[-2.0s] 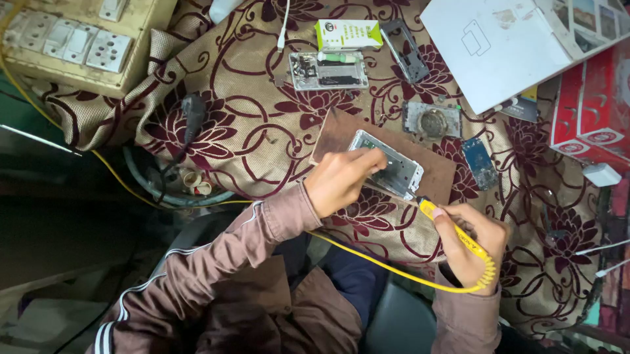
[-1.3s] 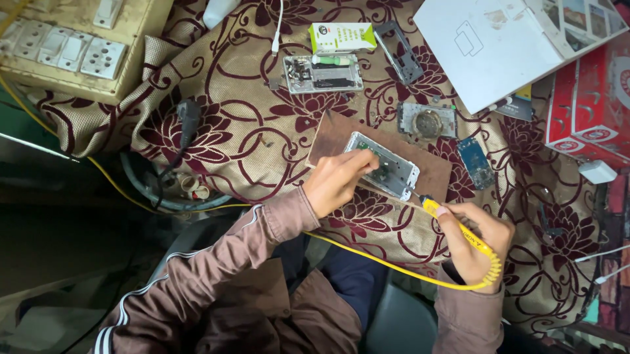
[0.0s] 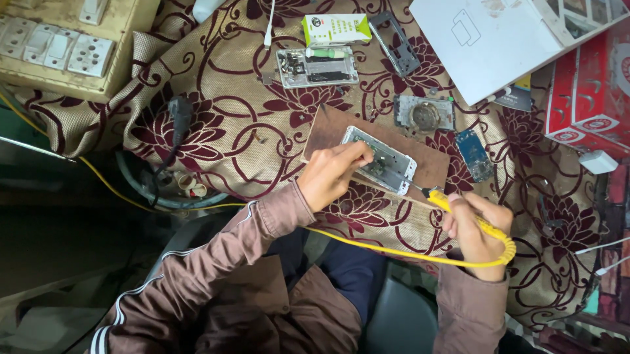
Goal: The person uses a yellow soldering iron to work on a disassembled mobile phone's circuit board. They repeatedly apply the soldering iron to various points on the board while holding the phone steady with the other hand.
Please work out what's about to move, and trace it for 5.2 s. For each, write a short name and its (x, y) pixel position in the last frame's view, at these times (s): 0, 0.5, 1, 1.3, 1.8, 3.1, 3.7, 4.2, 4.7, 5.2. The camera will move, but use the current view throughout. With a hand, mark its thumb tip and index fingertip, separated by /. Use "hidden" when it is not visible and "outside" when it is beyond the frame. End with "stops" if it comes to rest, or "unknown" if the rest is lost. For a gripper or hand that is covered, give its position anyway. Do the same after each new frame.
right hand: (454, 198)/(446, 214) (445, 209)/(441, 204) (460, 198)/(448, 209) (456, 204)/(448, 201) (438, 215)/(440, 201) (449, 198)/(443, 212) (438, 210)/(435, 202) (445, 204)/(442, 201) (450, 194)/(447, 214) (447, 197)/(442, 209)

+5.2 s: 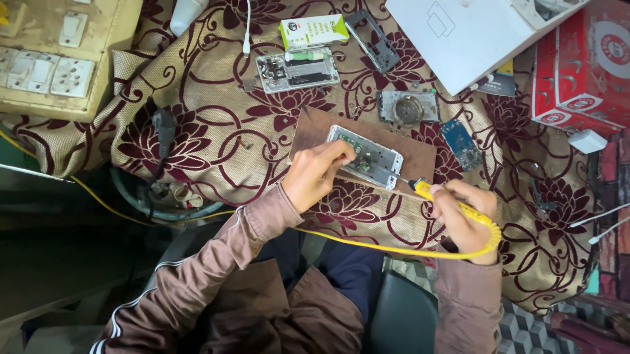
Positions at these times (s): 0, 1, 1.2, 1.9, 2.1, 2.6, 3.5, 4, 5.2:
right hand: (435, 189)/(432, 200) (442, 184)/(432, 201) (439, 186)/(432, 205) (428, 210)/(430, 188) (433, 197)/(435, 185) (437, 188)/(434, 200) (435, 197)/(431, 196) (434, 197)/(429, 196) (439, 196)/(434, 196)

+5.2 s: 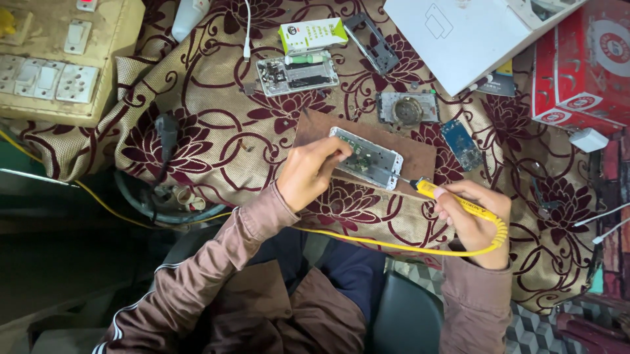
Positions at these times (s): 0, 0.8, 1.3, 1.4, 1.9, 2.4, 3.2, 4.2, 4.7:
yellow soldering iron: (443, 198) (436, 198) (431, 196) (431, 197) (428, 199) (427, 200) (427, 200) (429, 198) (440, 196)
right hand: (441, 196)/(436, 196) (434, 196)/(429, 197) (427, 194)/(424, 195) (427, 195)/(425, 193) (422, 200)/(424, 192) (420, 203)/(421, 195) (421, 200)/(421, 195) (428, 199)/(427, 193) (435, 197)/(437, 190)

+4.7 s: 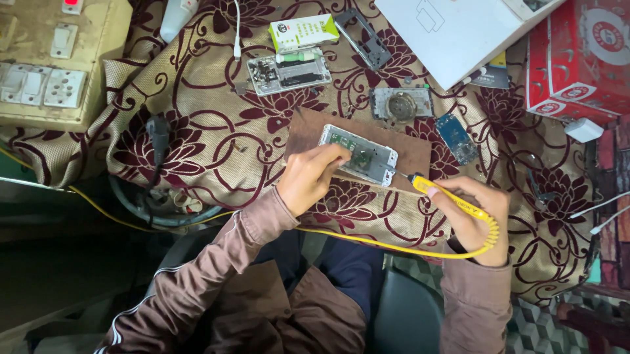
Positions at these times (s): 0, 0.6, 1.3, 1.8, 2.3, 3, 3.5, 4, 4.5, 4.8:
right hand: (433, 193)/(434, 186) (428, 194)/(429, 187) (430, 193)/(428, 192) (430, 192)/(429, 191) (427, 192)/(426, 191) (426, 195)/(426, 194) (423, 198)/(422, 196) (430, 192)/(426, 199) (423, 198)/(422, 199) (421, 197)/(420, 198)

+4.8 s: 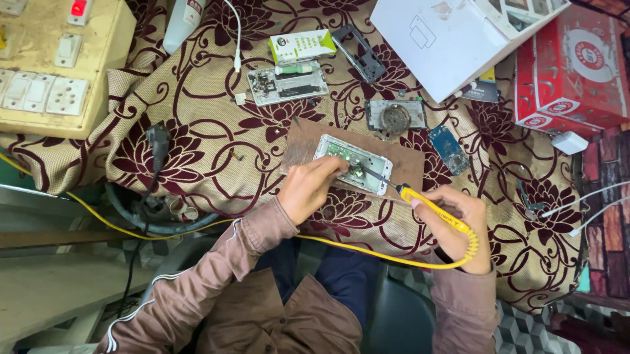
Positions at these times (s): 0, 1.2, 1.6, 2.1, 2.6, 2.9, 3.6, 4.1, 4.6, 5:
right hand: (415, 205)/(415, 206) (421, 201)/(421, 209) (423, 204)/(421, 206) (429, 187)/(430, 210) (417, 202)/(415, 204) (425, 196)/(423, 210) (422, 201)/(422, 199) (426, 197)/(424, 205) (417, 206)/(417, 210) (416, 210)/(417, 204)

